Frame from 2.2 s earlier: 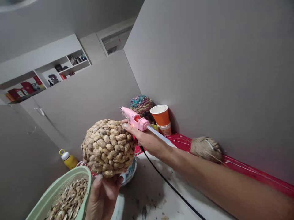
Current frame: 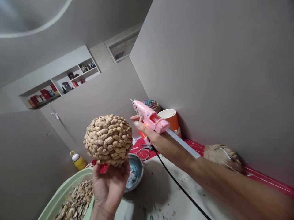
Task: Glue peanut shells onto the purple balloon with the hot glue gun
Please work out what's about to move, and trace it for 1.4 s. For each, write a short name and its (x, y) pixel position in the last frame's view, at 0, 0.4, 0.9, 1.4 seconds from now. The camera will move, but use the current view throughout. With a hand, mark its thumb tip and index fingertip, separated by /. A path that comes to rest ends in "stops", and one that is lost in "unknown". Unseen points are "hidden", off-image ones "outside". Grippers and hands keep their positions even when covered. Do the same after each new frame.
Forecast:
purple balloon covered in peanut shells: (108, 141) (114, 145) (119, 163) (121, 167)
pink hot glue gun: (150, 117) (140, 124) (136, 139) (136, 142)
left hand: (100, 160)/(110, 149) (107, 162)/(116, 155) (114, 175)/(130, 178) (124, 185)/(135, 192)
right hand: (135, 121)/(132, 118) (129, 130)/(129, 131) (126, 146)/(126, 145) (129, 150)/(127, 147)

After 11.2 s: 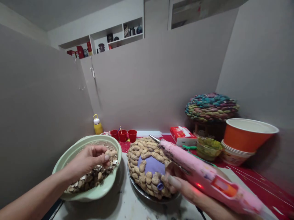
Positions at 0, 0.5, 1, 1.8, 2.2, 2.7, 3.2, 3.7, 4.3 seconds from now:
pink hot glue gun: (204, 175) (187, 172) (201, 157) (194, 166) (181, 165) (190, 164) (209, 198) outside outside
peanut shell piece: (109, 156) (154, 177) (173, 167) (165, 184) (161, 182) (165, 185) outside outside outside
left hand: (113, 157)/(111, 160) (163, 189)/(157, 192) (125, 150)/(127, 148) (149, 206)/(169, 196) (148, 192)/(169, 191) (169, 198)/(158, 182) outside outside/(141, 208) outside/(141, 210)
right hand: (174, 177)/(167, 160) (161, 180)/(160, 176) (171, 158)/(175, 167) (171, 181)/(177, 194) (166, 186)/(169, 190) (172, 176)/(179, 194) (179, 216)/outside outside outside

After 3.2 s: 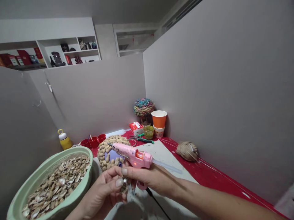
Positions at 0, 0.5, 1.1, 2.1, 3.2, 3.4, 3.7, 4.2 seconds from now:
pink hot glue gun: (132, 156) (141, 185) (139, 207) (139, 205) (140, 206) (140, 207) (141, 207) (141, 205)
peanut shell piece: (124, 184) (110, 196) (111, 197) (111, 193) (113, 194) stops
left hand: (124, 180)/(126, 178) (110, 195)/(110, 187) (111, 198)/(111, 190) (110, 189)/(109, 187) (112, 194)/(112, 190) (112, 194)/(111, 190) (112, 193)/(112, 189) (113, 196)/(112, 190)
right hand: (119, 169)/(129, 178) (134, 197)/(139, 197) outside/(139, 215) (132, 217)/(140, 213) (133, 217)/(141, 215) (133, 217)/(141, 214) (134, 216)/(141, 214) (133, 210)/(142, 213)

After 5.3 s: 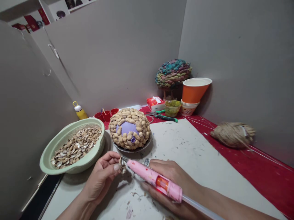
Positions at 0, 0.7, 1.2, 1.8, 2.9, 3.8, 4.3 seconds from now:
peanut shell piece: (122, 165) (122, 164) (121, 164) (121, 163) (118, 161) (117, 160) (117, 159)
left hand: (121, 165)/(120, 157) (120, 165)/(119, 157) (120, 163)/(118, 156) (119, 162)/(118, 155) (116, 160)/(116, 153) (115, 159)/(114, 151) (114, 158)/(113, 151)

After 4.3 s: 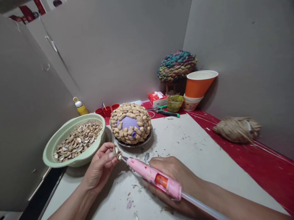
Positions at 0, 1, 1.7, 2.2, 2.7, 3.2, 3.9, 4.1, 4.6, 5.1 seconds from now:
peanut shell piece: (118, 153) (118, 153) (123, 158) (125, 158) (125, 159) (124, 159) (124, 157) (123, 157) (123, 155) (122, 154)
left hand: (115, 152)/(114, 146) (115, 152)/(115, 146) (121, 158)/(120, 150) (124, 160)/(122, 151) (124, 160)/(122, 151) (123, 159)/(121, 151) (122, 158)/(120, 149) (122, 158)/(120, 149) (121, 156)/(119, 148) (120, 155)/(117, 147)

